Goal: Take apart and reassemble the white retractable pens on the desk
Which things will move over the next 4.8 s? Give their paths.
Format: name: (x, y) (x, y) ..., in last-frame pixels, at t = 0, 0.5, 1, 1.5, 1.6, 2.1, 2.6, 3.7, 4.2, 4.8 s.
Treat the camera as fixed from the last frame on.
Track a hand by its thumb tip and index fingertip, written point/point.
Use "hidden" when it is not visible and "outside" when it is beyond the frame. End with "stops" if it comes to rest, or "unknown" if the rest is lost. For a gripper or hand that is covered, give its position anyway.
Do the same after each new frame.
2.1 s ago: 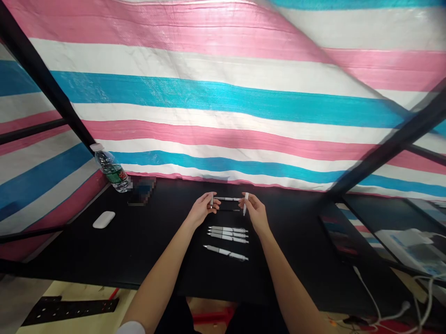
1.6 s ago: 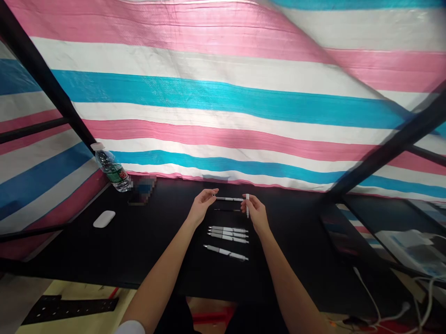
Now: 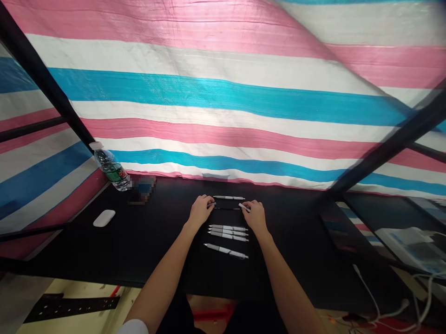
thin dark ink refill: (227, 208) (227, 208) (226, 210) (225, 200) (225, 199) (226, 199) (228, 197) (229, 191) (229, 191) (228, 196)
left hand: (213, 205)/(215, 203) (212, 203)/(215, 203) (213, 203)/(215, 202) (208, 203)/(212, 200) (208, 203)/(213, 200) (212, 200)/(215, 196) (219, 198)/(219, 200) (210, 191)/(210, 190) (209, 190)/(208, 192) (217, 194)/(214, 195)
right hand: (243, 204)/(242, 206) (242, 204)/(240, 202) (237, 209)/(235, 211) (239, 204)/(237, 206) (240, 203)/(238, 205) (239, 204)/(238, 205) (239, 200)/(237, 199) (254, 194)/(252, 192) (254, 193)/(251, 192) (249, 194)/(245, 193)

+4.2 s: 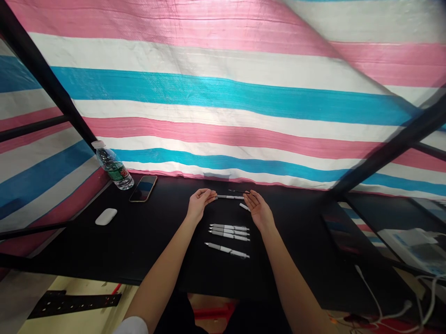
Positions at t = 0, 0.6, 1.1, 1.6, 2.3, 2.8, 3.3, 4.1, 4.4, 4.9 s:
grey pen grip section: hidden hidden hidden hidden (213, 198) (215, 193) (216, 190) (220, 194) (222, 195) (218, 192)
left hand: (211, 189)/(209, 191) (218, 193)/(215, 194) (220, 195)/(217, 195) (223, 197)/(221, 195) (210, 200)/(213, 200) (210, 188)/(213, 190) (211, 190)/(211, 189) (218, 193)/(218, 192) (221, 195)/(221, 194) (214, 190)/(213, 191)
right hand: (256, 193)/(252, 191) (250, 193)/(246, 193) (250, 194)/(245, 193) (247, 195)/(242, 194) (252, 194)/(249, 192) (253, 193)/(251, 192) (252, 193)/(250, 192) (246, 196)/(242, 194) (243, 198)/(237, 195) (248, 200)/(250, 199)

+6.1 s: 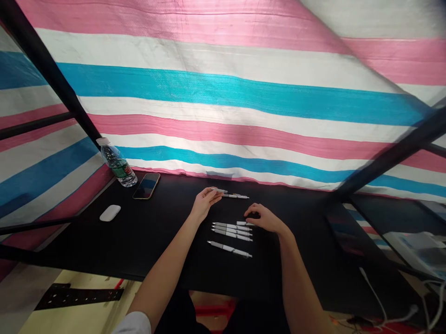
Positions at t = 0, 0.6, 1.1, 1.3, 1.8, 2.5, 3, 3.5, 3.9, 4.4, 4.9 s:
grey pen grip section: (221, 190) (221, 191) (219, 190) (218, 190) (220, 190) (224, 194) (226, 195) (226, 196) (226, 196) (227, 197) (229, 200)
white pen barrel with clicker: (244, 223) (243, 218) (249, 199) (257, 196) (252, 196) (244, 197) stops
left hand: (217, 189)/(216, 189) (217, 189)/(217, 189) (216, 188)/(215, 189) (215, 188)/(214, 189) (218, 189)/(217, 189) (224, 193)/(223, 195) (224, 193)/(224, 197) (226, 197)/(223, 187) (226, 197)/(224, 192) (227, 197)/(225, 191) (229, 202)/(227, 190)
right hand: (246, 219)/(245, 217) (246, 218)/(244, 216) (250, 201)/(251, 201) (256, 197)/(256, 195) (252, 196)/(250, 194) (247, 197)/(242, 196) (249, 196)/(243, 195) (248, 197)/(242, 195) (248, 197)/(242, 196) (248, 196)/(241, 196) (251, 194)/(246, 196)

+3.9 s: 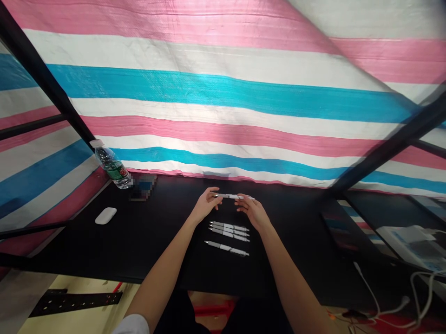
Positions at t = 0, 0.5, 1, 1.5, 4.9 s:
grey pen grip section: (222, 196) (223, 197) (226, 200) (244, 204) (223, 199)
white pen barrel with clicker: (240, 197) (239, 198) (240, 198) (261, 199) (240, 200)
left hand: (222, 197)/(220, 192) (223, 197)/(221, 191) (225, 202)/(224, 190) (216, 196)/(218, 199) (215, 296)/(223, 295)
right hand: (244, 196)/(238, 195) (244, 196)/(238, 196) (247, 193)/(242, 196) (277, 191)/(268, 201) (228, 228)/(226, 225)

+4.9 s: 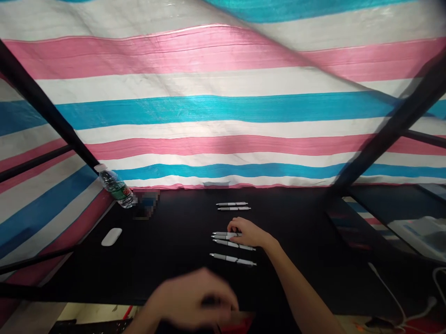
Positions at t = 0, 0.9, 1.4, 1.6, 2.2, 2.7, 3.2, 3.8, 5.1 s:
grey pen grip section: (220, 234) (224, 228) (226, 225) (225, 219) (224, 215) (224, 215) (224, 216) (220, 213) hidden
white pen barrel with clicker: (236, 235) (237, 228) (237, 225) (237, 222) (237, 217) (237, 217) (237, 218) (245, 215) (243, 221)
thin dark ink refill: hidden hidden hidden hidden hidden hidden hidden (232, 213) (231, 222)
left hand: (223, 313)/(232, 311) (229, 230)/(225, 233) (228, 227)/(226, 227) (225, 219)/(226, 223) (230, 218)/(228, 214) (227, 214)/(225, 221) (225, 212)/(221, 223) (219, 213)/(221, 212) (228, 220)/(229, 223)
right hand: (232, 238)/(230, 236) (229, 234)/(229, 232) (233, 225)/(233, 226) (234, 221)/(233, 222) (234, 216)/(230, 216) (233, 217)/(229, 216) (233, 217)/(229, 218) (240, 214)/(236, 216) (236, 221)/(232, 222)

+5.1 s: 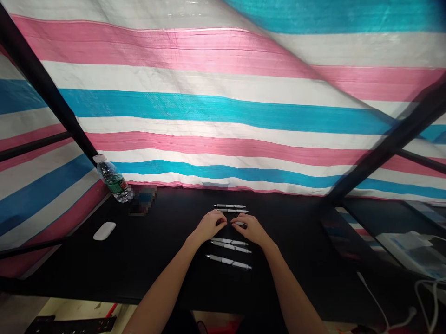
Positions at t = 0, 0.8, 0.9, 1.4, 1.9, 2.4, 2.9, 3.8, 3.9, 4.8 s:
white pen barrel with clicker: (240, 224) (249, 213) (250, 213) (250, 211) (249, 210) (254, 210) (251, 212) stops
left hand: (227, 222)/(227, 225) (224, 220)/(223, 222) (220, 214)/(221, 216) (220, 208)/(220, 205) stops
right hand: (234, 223)/(230, 224) (248, 211)/(246, 216) (247, 211)/(246, 216) (246, 209)/(248, 215) (245, 209)/(247, 210) (256, 202)/(251, 200) (248, 207)/(248, 203) (247, 207)/(243, 202) stops

